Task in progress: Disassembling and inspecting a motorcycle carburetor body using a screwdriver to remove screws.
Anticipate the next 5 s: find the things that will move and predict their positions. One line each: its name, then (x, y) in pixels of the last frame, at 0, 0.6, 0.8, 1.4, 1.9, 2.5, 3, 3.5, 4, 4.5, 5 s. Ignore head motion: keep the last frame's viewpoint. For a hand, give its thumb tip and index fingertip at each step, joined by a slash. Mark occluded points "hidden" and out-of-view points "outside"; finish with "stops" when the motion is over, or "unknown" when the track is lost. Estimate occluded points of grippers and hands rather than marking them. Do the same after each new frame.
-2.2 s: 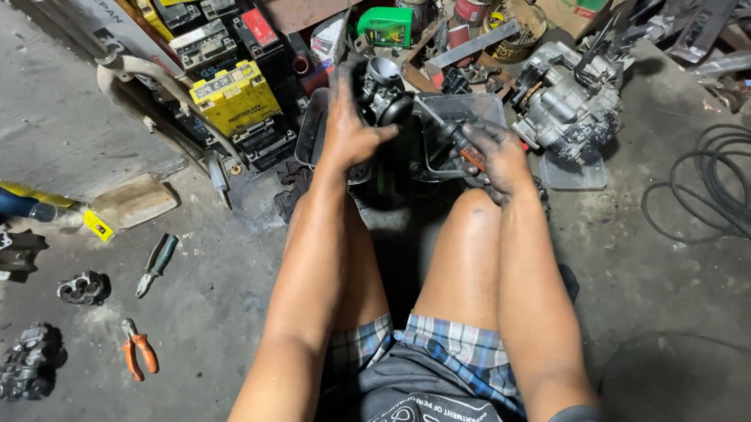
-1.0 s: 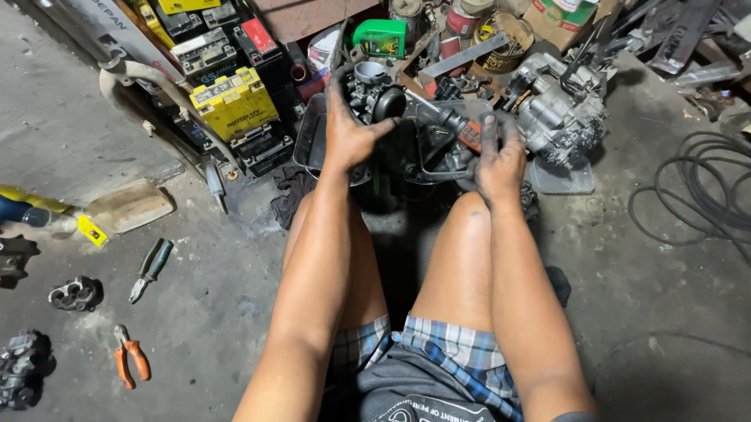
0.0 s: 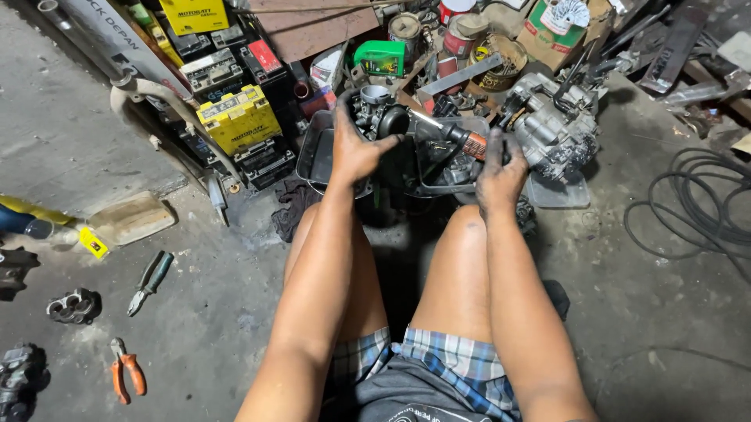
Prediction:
metal carburetor body: (373, 113) (377, 114) (376, 113) (376, 114) (373, 113) (372, 113) (373, 110) (382, 117) (387, 121) (383, 120) (382, 126)
orange and black screwdriver: (464, 138) (469, 139) (472, 138) (468, 136) (473, 134) (480, 137) (462, 118) (441, 113) (451, 123) (435, 131) (429, 136)
left hand: (400, 138)/(355, 91) (403, 140)/(357, 94) (402, 139)/(356, 94) (406, 140)/(355, 97) (405, 137)/(355, 94) (400, 134)/(352, 97) (399, 132)/(353, 97) (411, 141)/(364, 95) (418, 144)/(372, 103) (398, 128)/(369, 110) (384, 113)/(368, 111)
right hand: (504, 130)/(490, 143) (517, 130)/(501, 138) (491, 130)/(499, 128) (498, 132)/(502, 130) (483, 144)/(501, 129) (503, 138)/(514, 131) (439, 103)/(450, 117) (425, 108)/(429, 123) (430, 109)/(433, 108) (393, 146)/(412, 89) (400, 149)/(406, 101)

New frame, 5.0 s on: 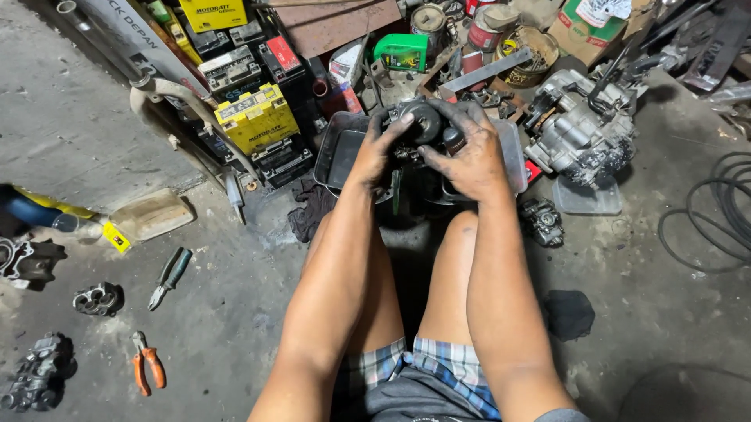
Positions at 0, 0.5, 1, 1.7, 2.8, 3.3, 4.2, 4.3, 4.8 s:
metal carburetor body: (404, 129) (405, 123) (398, 118) (415, 122) stops
orange and black screwdriver: (453, 141) (451, 142) (454, 141) (476, 137) (476, 137) (474, 136) (468, 150) (470, 145) (471, 140)
round black carburetor cap: (420, 122) (422, 123) (420, 122) (434, 141) stops
left hand: (406, 115)/(389, 110) (419, 122)/(393, 110) (423, 130)/(381, 102) (442, 157)/(396, 93) (437, 162)/(397, 99) stops
right hand: (422, 154)/(430, 104) (414, 149)/(430, 104) (426, 137)/(438, 102) (459, 120)/(460, 125) (461, 125)/(462, 127) (461, 124)/(461, 131) (454, 124)/(457, 126) (456, 125)/(457, 131) (456, 121)/(460, 125)

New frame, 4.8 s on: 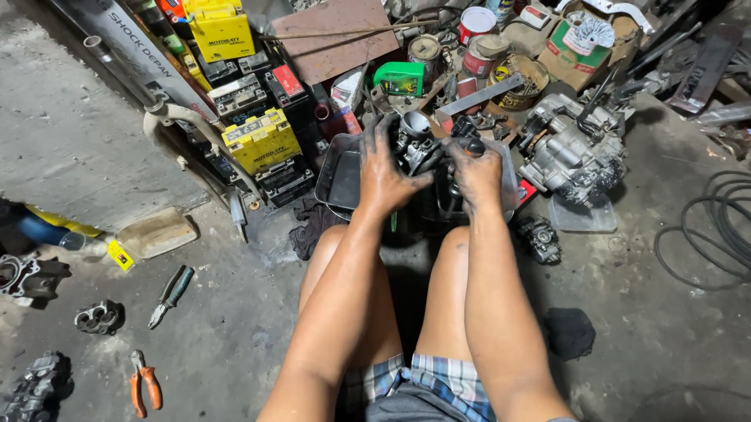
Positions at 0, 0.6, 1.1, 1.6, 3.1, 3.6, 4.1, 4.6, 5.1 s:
metal carburetor body: (414, 142) (415, 141) (414, 143) (413, 143) (412, 141) (412, 142) (411, 141) (394, 137) (386, 135)
orange and black screwdriver: (466, 159) (466, 159) (467, 159) (464, 162) (461, 162) (462, 164) (459, 165) (485, 166) (489, 164)
round black carburetor cap: (429, 161) (432, 161) (431, 161) (429, 161) (429, 158) (429, 160) (428, 158) (417, 147) (407, 138)
left hand: (432, 178)/(394, 120) (432, 180)/(396, 121) (430, 179)/(395, 120) (430, 177)/(390, 119) (432, 176)/(392, 119) (433, 175)/(392, 119) (432, 175)/(390, 118) (422, 156)/(372, 117) (404, 143)/(363, 124)
right hand: (451, 142)/(455, 146) (456, 143)/(456, 148) (458, 144)/(456, 152) (455, 147)/(453, 152) (454, 145)/(455, 153) (451, 144)/(452, 151) (448, 144)/(453, 143) (484, 133)/(490, 127) (490, 136)/(492, 136)

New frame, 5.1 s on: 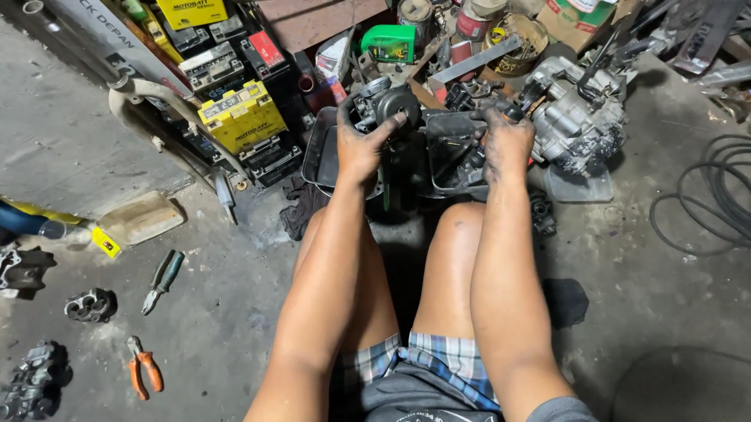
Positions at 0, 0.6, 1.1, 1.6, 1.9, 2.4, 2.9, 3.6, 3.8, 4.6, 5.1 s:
metal carburetor body: (375, 107) (378, 109) (380, 110) (382, 110) (386, 111) (394, 118) (396, 121) (400, 123) (401, 123) (394, 123) (392, 118)
orange and black screwdriver: (486, 135) (478, 135) (474, 131) (471, 125) (446, 132) (445, 133) (452, 133) (464, 133) (465, 130) (509, 142) (511, 146)
round black carburetor cap: (398, 109) (399, 110) (401, 111) (401, 111) (405, 113) (416, 114) (424, 116) (450, 101) (452, 98) (490, 133) (494, 146)
metal coil spring: hidden hidden hidden hidden hidden hidden hidden (415, 116) (417, 117) (474, 164) (468, 176)
left hand: (395, 115)/(351, 95) (401, 115)/(358, 95) (402, 118)/(361, 98) (404, 116)/(363, 97) (405, 126)/(374, 98) (378, 107)/(386, 100) (397, 113)/(375, 112) (398, 115)/(379, 113) (403, 116)/(381, 113) (392, 104)/(364, 115) (391, 104)/(362, 115)
right hand: (487, 104)/(488, 105) (472, 136)/(476, 131) (461, 139)/(470, 134) (446, 121)/(451, 108) (402, 156)/(428, 79) (408, 145)/(427, 89) (407, 147)/(434, 91) (422, 133)/(458, 77) (429, 132)/(462, 76) (475, 154)/(499, 126) (481, 162)/(500, 139)

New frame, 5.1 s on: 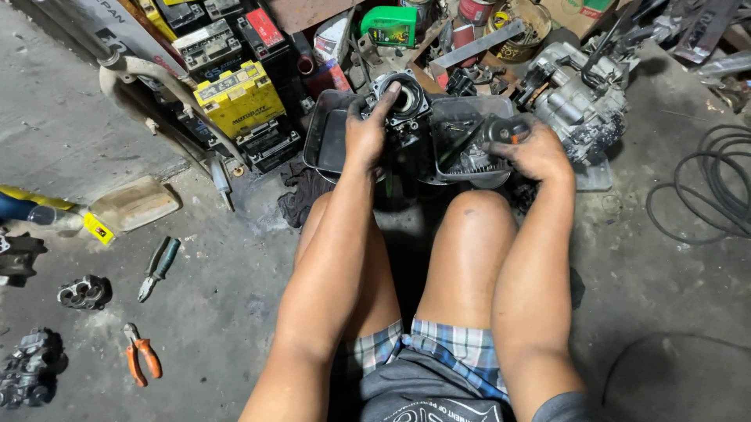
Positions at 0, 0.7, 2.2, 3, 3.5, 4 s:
orange and black screwdriver: (516, 135) (499, 149) (437, 134) (435, 134) (428, 145) (433, 127)
round black carburetor cap: (499, 134) (483, 151) hidden hidden (474, 150) (474, 150)
left hand: (397, 87)/(365, 100) (391, 94)/(371, 102) (374, 75)/(376, 92) (375, 82)/(371, 88) (370, 86)/(371, 96) (387, 93)/(375, 92)
right hand: (485, 150)/(505, 128) (480, 170)/(489, 141) (412, 127)/(415, 108) (419, 123)/(416, 118) (415, 115)/(414, 112) (401, 122)/(429, 90)

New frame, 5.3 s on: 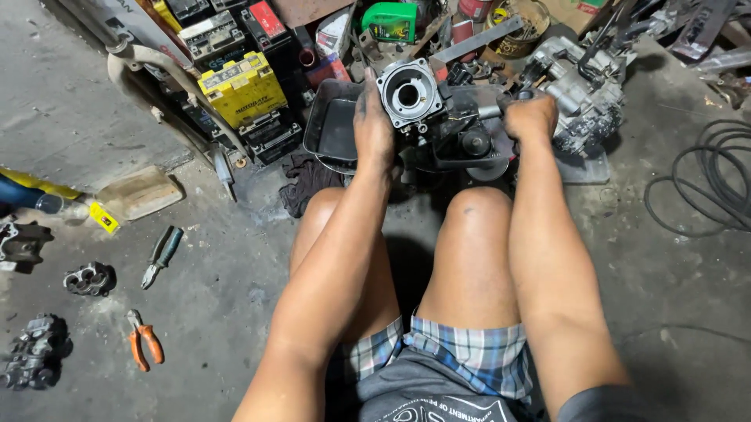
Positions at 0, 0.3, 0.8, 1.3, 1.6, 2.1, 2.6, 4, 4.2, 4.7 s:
metal carburetor body: (411, 98) (421, 96) (422, 90) (425, 90) (447, 75) (423, 67) (417, 58) (385, 86) stops
orange and black screwdriver: (524, 98) (517, 108) (510, 107) (521, 104) (538, 76) (558, 1) (535, 16) (431, 99) stops
left hand: (366, 79)/(386, 82) (378, 76)/(396, 82) (381, 51)/(388, 60) (409, 69)/(392, 84) (431, 43)/(404, 68) (400, 48)/(401, 63) (389, 40)/(392, 52) (363, 70)/(369, 87) (368, 72)/(372, 85) (373, 78)/(371, 85)
right hand: (513, 107)/(520, 109) (508, 122)/(513, 127) (507, 115)/(518, 119) (516, 114)/(527, 118) (526, 90)/(547, 88) outside (553, 9)/outside (402, 125)/(425, 75) (399, 128)/(418, 88) (398, 127)/(423, 82)

